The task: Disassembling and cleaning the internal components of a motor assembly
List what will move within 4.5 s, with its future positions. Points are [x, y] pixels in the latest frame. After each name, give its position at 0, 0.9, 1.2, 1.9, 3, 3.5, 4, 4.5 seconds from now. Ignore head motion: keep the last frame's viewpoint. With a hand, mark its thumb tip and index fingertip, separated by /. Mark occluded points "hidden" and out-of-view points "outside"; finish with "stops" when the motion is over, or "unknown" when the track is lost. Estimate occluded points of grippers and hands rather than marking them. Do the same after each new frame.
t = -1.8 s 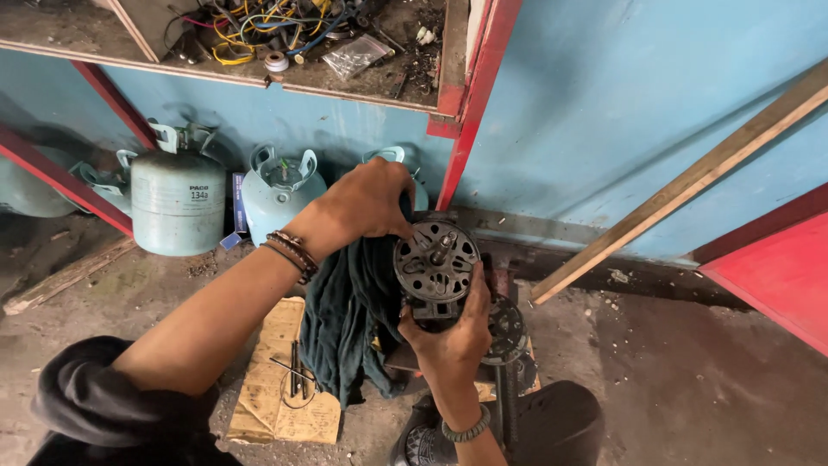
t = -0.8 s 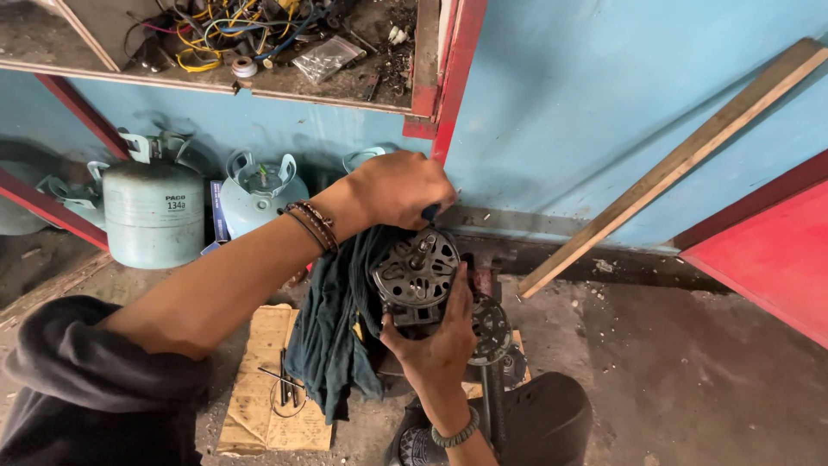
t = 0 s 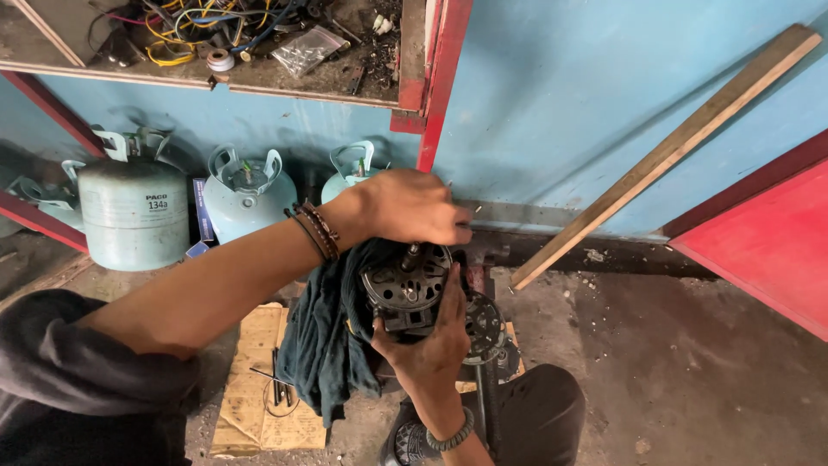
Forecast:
dark teal rag: [330, 324] [332, 317] [327, 319] [324, 319] [298, 345] [297, 336] [337, 342] [348, 342]
left hand: [433, 218]/[445, 225] [412, 223]/[417, 208] [416, 237]/[414, 210] [361, 241]/[354, 222] [391, 306]/[398, 296] [379, 313]/[388, 286] [304, 292]/[305, 277] [337, 273]/[332, 258]

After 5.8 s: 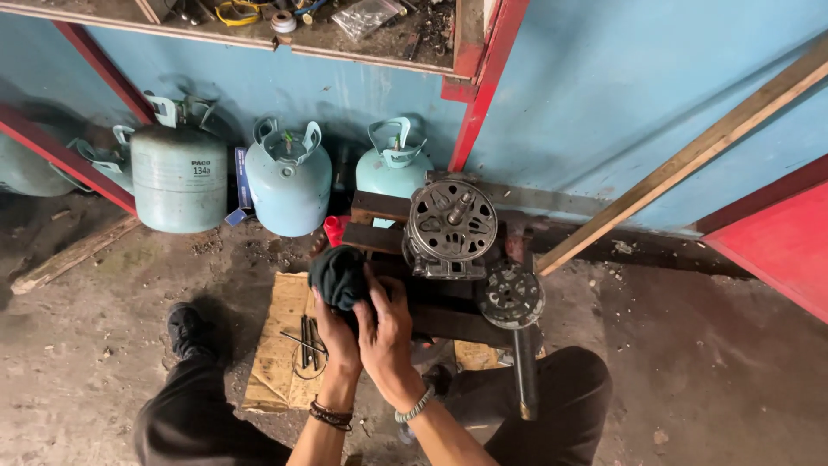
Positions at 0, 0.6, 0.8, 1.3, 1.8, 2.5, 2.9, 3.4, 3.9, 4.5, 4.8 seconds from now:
dark teal rag: [340, 278] [312, 292] [315, 290] [352, 352] [324, 265] [383, 291] [364, 285] stops
round perforated metal plate: [511, 296] [511, 296] [511, 296] [511, 296] [511, 296] [511, 296] [511, 296] [510, 291] [511, 294] [523, 303] [527, 310]
left hand: [318, 292]/[336, 269] [313, 268]/[321, 262] [321, 252]/[319, 244] [353, 326]/[334, 295] [308, 252]/[276, 245] [382, 270]/[378, 270] [382, 289]/[342, 234] [361, 308]/[331, 276] [474, 337]/[476, 316] [477, 319]/[484, 299] [478, 319]/[483, 297]
right hand: [358, 302]/[363, 270] [360, 339]/[351, 307] [370, 341]/[374, 304] [406, 316]/[397, 324] [346, 376]/[353, 319] [544, 325]/[551, 309] [532, 310]/[536, 297] [528, 314]/[524, 314] [531, 313]/[526, 311] [541, 322]/[535, 321] [550, 328]/[546, 324]

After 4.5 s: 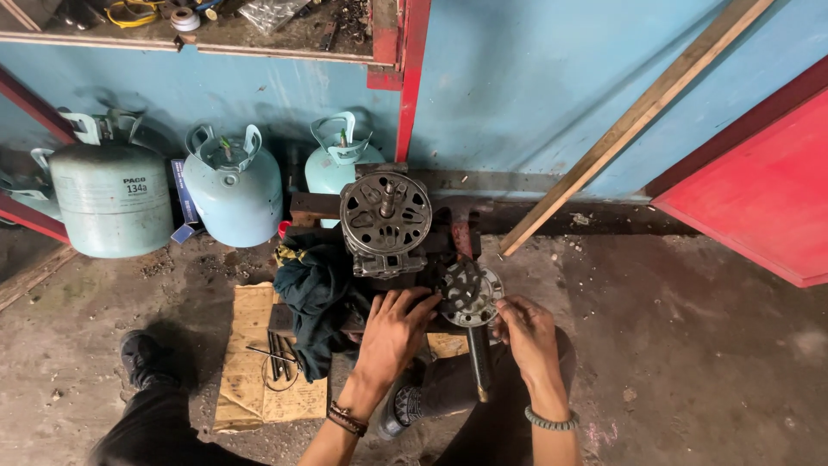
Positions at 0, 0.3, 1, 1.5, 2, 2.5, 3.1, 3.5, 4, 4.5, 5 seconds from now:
round perforated metal plate: [470, 294] [475, 300] [505, 324] [465, 338] [416, 361] [394, 337] [385, 335] [379, 334] [363, 345] [246, 363] [237, 348]
left hand: [431, 314]/[437, 293] [432, 314]/[436, 291] [432, 315]/[441, 292] [416, 324]/[416, 316] [390, 358]/[400, 339] [378, 347]/[386, 334] [374, 342]/[380, 332] [371, 342]/[377, 328] [350, 353]/[368, 332] [251, 370]/[252, 362] [246, 350]/[252, 340]
right hand: [497, 308]/[491, 308] [506, 313]/[502, 309] [545, 335]/[541, 330] [505, 347]/[501, 345] [456, 362]/[457, 367] [401, 356]/[409, 319] [395, 347]/[404, 320] [388, 347]/[401, 307] [381, 352]/[383, 325] [334, 326]/[352, 290] [321, 323]/[329, 289]

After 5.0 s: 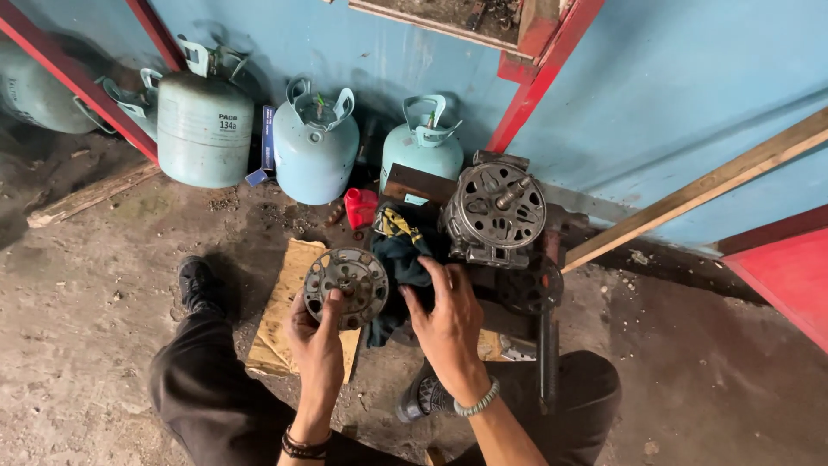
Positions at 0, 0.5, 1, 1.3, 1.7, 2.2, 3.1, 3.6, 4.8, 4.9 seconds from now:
dark teal rag: [404, 256] [404, 256] [404, 256] [404, 256] [404, 256] [404, 256] [404, 267] [359, 312] [361, 321] [362, 329]
round perforated metal plate: [347, 289] [377, 298] [391, 302] [390, 307] [388, 304] [362, 293] [331, 290] [351, 278] hidden hidden
left hand: [335, 294]/[339, 287] [366, 308]/[374, 292] [382, 318]/[394, 312] [381, 317]/[394, 310] [377, 314]/[386, 313] [354, 301]/[352, 286] [320, 299]/[294, 286] [330, 298]/[330, 266] [324, 292]/[365, 272] [325, 292]/[367, 275]
right hand: [403, 288]/[421, 257] [386, 315]/[390, 279] [397, 318]/[406, 290] [396, 321]/[406, 296] [409, 310]/[426, 290] [422, 310]/[449, 267] [416, 284]/[430, 274] [364, 338]/[355, 280] [358, 359]/[337, 319] [363, 369]/[343, 336]

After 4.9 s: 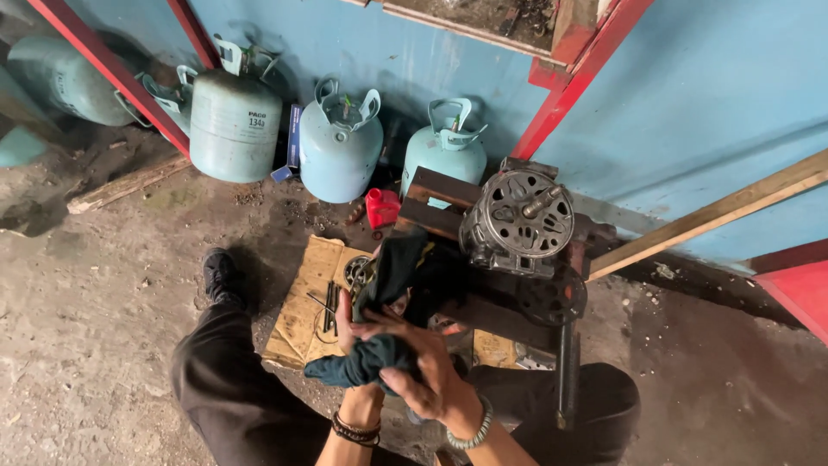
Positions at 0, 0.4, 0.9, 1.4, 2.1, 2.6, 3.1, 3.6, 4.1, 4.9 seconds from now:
dark teal rag: [382, 330] [380, 318] [398, 309] [407, 318] [393, 321] [416, 311] [393, 304] [407, 300] [417, 314] [410, 277]
left hand: [345, 292]/[386, 277] [347, 292]/[389, 275] [356, 292]/[384, 252] [349, 289]/[377, 245] [344, 281]/[372, 245] [344, 283]/[372, 244] [368, 298]/[387, 262] [359, 290]/[386, 249] [350, 288]/[378, 243] [350, 284]/[378, 240]
right hand: [381, 370]/[363, 336] [379, 329]/[360, 295] [407, 312]/[396, 284] [417, 362]/[399, 334] [393, 347]/[369, 323] [419, 326]/[413, 297] [393, 310]/[387, 261] [408, 311]/[407, 275] [419, 332]/[412, 305] [414, 278]/[428, 259]

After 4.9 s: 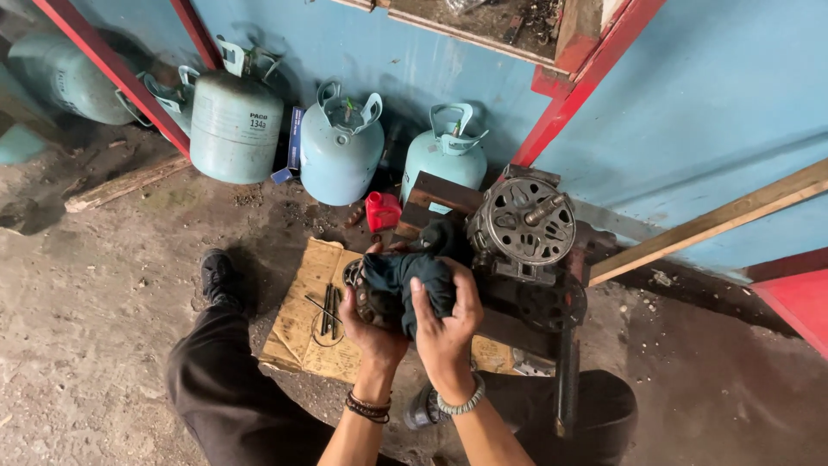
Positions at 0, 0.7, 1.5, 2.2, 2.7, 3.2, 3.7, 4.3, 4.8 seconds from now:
dark teal rag: [414, 281] [416, 297] [409, 286] [422, 278] [420, 281] [424, 285] [426, 292] stops
round perforated metal plate: [374, 294] [387, 286] [399, 274] [360, 282] [377, 283] [388, 282] [364, 273] [389, 271] [376, 279]
left hand: [352, 287]/[381, 243] [357, 287]/[386, 243] [364, 280]/[398, 263] [304, 286]/[337, 237] [342, 287]/[366, 244] [351, 286]/[377, 243] [314, 278]/[341, 231] [356, 263]/[347, 232] [342, 273]/[376, 226]
right hand: [417, 281]/[432, 263] [381, 338]/[377, 321] [371, 301]/[375, 289] [417, 274]/[427, 264] [386, 315]/[393, 295] [405, 294]/[410, 281] [402, 307]/[409, 292] [413, 290]/[419, 289] [383, 334]/[386, 313]

